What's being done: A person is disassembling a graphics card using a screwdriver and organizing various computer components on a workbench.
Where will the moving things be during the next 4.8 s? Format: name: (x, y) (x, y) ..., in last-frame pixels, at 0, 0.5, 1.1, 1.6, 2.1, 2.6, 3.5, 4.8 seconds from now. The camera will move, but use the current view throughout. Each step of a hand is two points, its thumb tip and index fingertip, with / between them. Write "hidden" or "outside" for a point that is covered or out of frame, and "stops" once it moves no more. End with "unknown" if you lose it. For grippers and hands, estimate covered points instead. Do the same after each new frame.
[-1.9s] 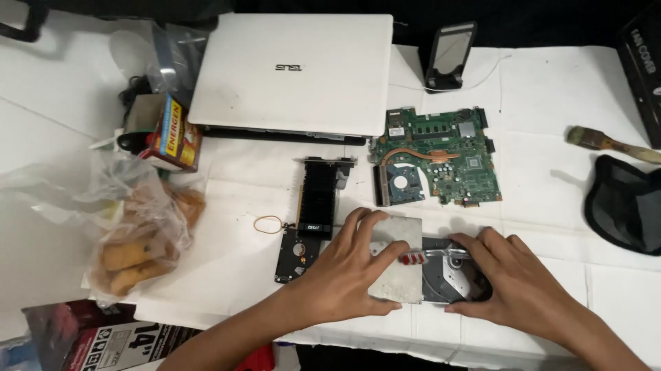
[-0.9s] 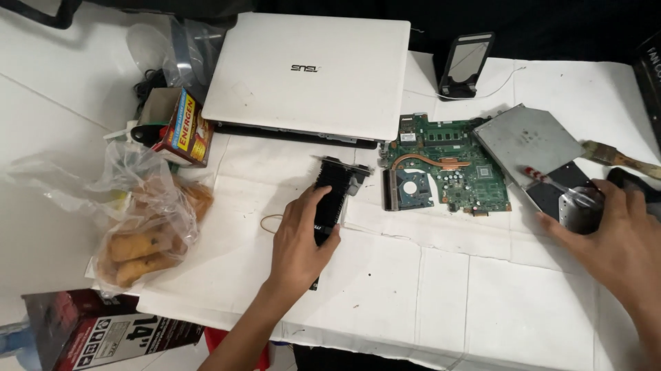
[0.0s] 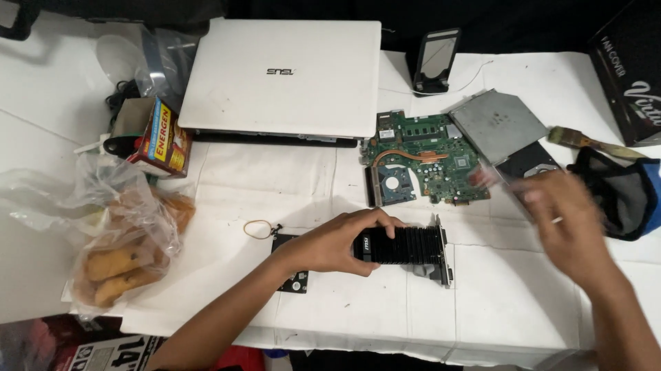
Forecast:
black MSI graphics card: (403, 247) (389, 246) (392, 244) (394, 247) (395, 245) stops
toothbrush with red and white bristles: (508, 183) (407, 240) (402, 254) (426, 234) (446, 202) (435, 236) (410, 220) (443, 204)
left hand: (376, 268)/(389, 240) (358, 270)/(377, 228) (361, 264)/(375, 231) (362, 264)/(377, 229) (363, 265)/(375, 232) (365, 265)/(377, 232) (363, 265)/(377, 231) (368, 264)/(382, 230)
right hand: (531, 195)/(514, 190) (427, 239)/(415, 229) (423, 253)/(413, 242) (447, 224)/(442, 222) (459, 204)/(458, 194) (448, 231)/(449, 228) (418, 218)/(422, 219) (451, 201)/(456, 197)

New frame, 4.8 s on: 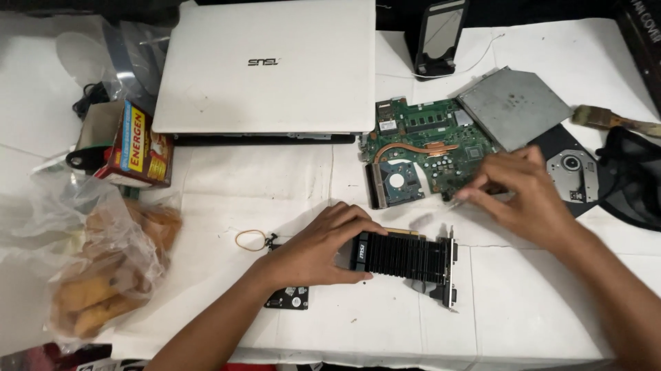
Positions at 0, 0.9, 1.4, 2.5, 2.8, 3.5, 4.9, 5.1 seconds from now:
black MSI graphics card: (404, 258) (376, 239) (264, 166) (443, 233) (424, 249) (428, 238) (405, 274) (411, 266)
toothbrush with red and white bristles: (452, 204) (527, 144) (431, 212) (379, 250) stops
red and black screwdriver: hidden hidden hidden hidden hidden hidden (237, 303) (422, 270)
left hand: (369, 277)/(384, 238) (366, 272)/(374, 229) (263, 198)/(279, 166) (322, 312)/(340, 214) (145, 267)/(146, 238) (73, 205)/(49, 195) outside (263, 214)/(252, 228)
right hand: (461, 200)/(466, 194) (527, 153)/(530, 144) (444, 220)/(431, 201) (453, 237)/(452, 232) (443, 256)/(430, 244) (439, 242)/(436, 240) (407, 250)/(432, 262) (450, 265)/(454, 264)

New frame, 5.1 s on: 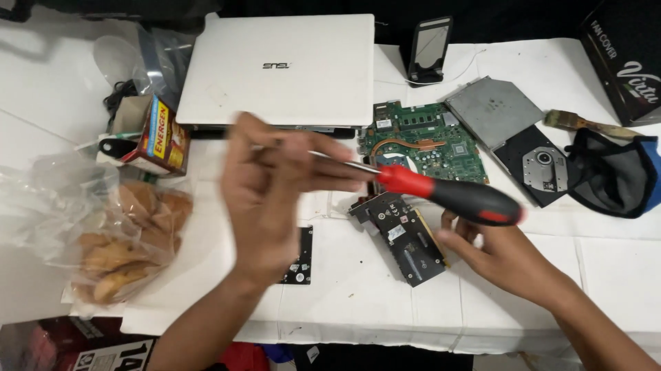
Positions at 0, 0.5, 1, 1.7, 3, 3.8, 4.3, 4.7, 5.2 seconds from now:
black MSI graphics card: (403, 237) (403, 237) (411, 240) (410, 251) (411, 238) stops
toothbrush with red and white bristles: (378, 225) (378, 225) (378, 225) (431, 148) (448, 148) stops
red and black screwdriver: (413, 184) (551, 143) (476, 171) (464, 169) (467, 188) (470, 185) (456, 206) (439, 197) (455, 215)
left hand: (300, 141)/(290, 154) (422, 234)/(397, 168) (425, 286)/(423, 200) (406, 303)/(428, 234) (400, 295)/(423, 213) (401, 294)/(422, 214) (400, 294)/(420, 213) (402, 294)/(416, 211) (404, 298)/(421, 214)
right hand: (440, 234)/(444, 234) (613, 135)/(569, 122) (472, 186)/(458, 169) (464, 177)/(471, 160) (453, 209)/(495, 163) (457, 204)/(503, 154) (439, 234)/(479, 189) (422, 223)/(452, 182) (503, 223)/(463, 215)

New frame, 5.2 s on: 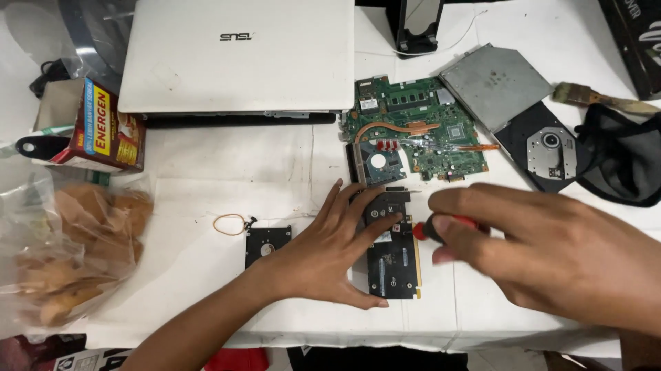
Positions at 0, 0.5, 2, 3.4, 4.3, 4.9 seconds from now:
red and black screwdriver: (439, 228) (407, 226) (423, 204) (400, 147) (378, 143) (375, 145)
tiny metal screw: hidden hidden hidden (438, 216) (427, 219) (421, 224)
left hand: (384, 310)/(403, 215) (413, 235)/(419, 232) (410, 229)/(410, 227) (388, 193)/(402, 192) (380, 184)/(392, 157) (376, 181)/(381, 167)
right hand: (497, 236)/(448, 231) (426, 241)/(402, 217) (413, 239)/(409, 188) (444, 210)/(434, 202) (435, 224)/(429, 213) (430, 229)/(425, 219)

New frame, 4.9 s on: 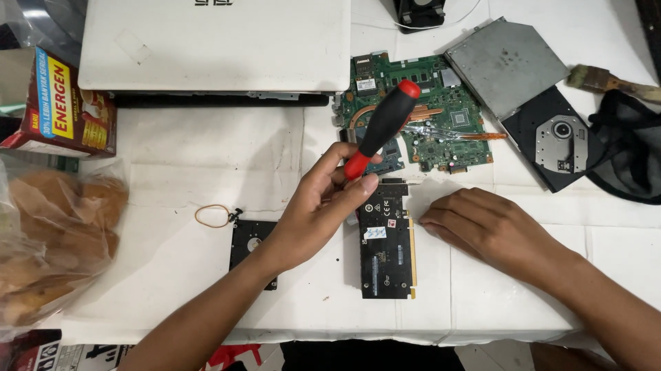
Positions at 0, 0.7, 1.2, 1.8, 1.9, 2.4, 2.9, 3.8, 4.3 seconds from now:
red and black screwdriver: (374, 140) (372, 138) (373, 139) (374, 140) (375, 139) (363, 132) (370, 147) (342, 117) (509, 112)
tiny metal screw: (420, 224) (417, 227) (450, 198) (464, 180) (464, 182) (465, 186) (399, 138) (271, 45) (271, 45)
left hand: (373, 181)/(380, 164) (369, 178)/(378, 168) (371, 177)/(380, 165) (372, 175)/(380, 165) (372, 174)/(380, 164) (361, 169)/(369, 156) (356, 179)/(366, 175) (311, 150)/(322, 156) (388, 306)/(395, 181)
right hand: (429, 229)/(425, 218) (444, 227)/(419, 221) (460, 205)/(452, 205) (471, 188)/(458, 182) (470, 192)/(458, 187) (475, 188)/(463, 194) (458, 99)/(436, 96) (326, 11)/(312, 30) (517, 107)/(486, 107)

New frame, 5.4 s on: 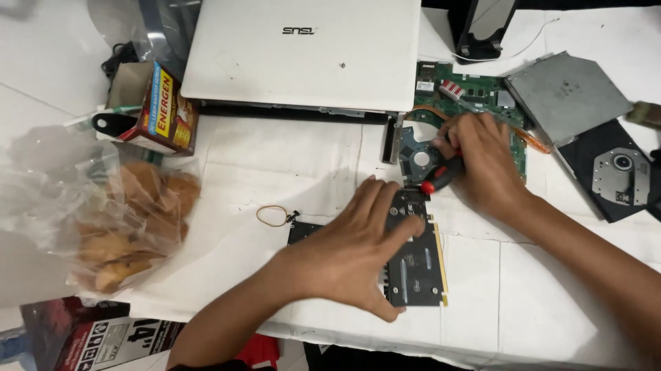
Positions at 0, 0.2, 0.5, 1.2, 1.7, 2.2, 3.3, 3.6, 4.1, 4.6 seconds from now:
black MSI graphics card: (415, 249) (412, 237) (403, 247) (415, 233) (425, 210) (423, 206) stops
red and black screwdriver: (444, 174) (438, 159) (458, 191) (490, 161) (559, 144) (474, 204) (443, 207) (446, 208) (446, 200) (420, 261)
small blue circuit board: (420, 158) (418, 153) (422, 158) (466, 133) (461, 115) stops
left hand: (396, 321)/(417, 230) (394, 304)/(408, 219) (383, 320)/(395, 234) (397, 297)/(404, 220) (416, 267)/(435, 198) (416, 262)/(432, 191) (418, 264)/(435, 191) (418, 264)/(435, 192) (417, 264)/(433, 191) (412, 262)/(437, 193)
right hand: (437, 144)/(457, 149) (433, 131)/(453, 137) (441, 196)/(431, 141) (472, 180)/(490, 104) (553, 148)/(531, 155) (451, 227)/(531, 156) (428, 232)/(468, 186) (432, 232)/(475, 188) (432, 221)/(475, 174) (418, 279)/(412, 284)

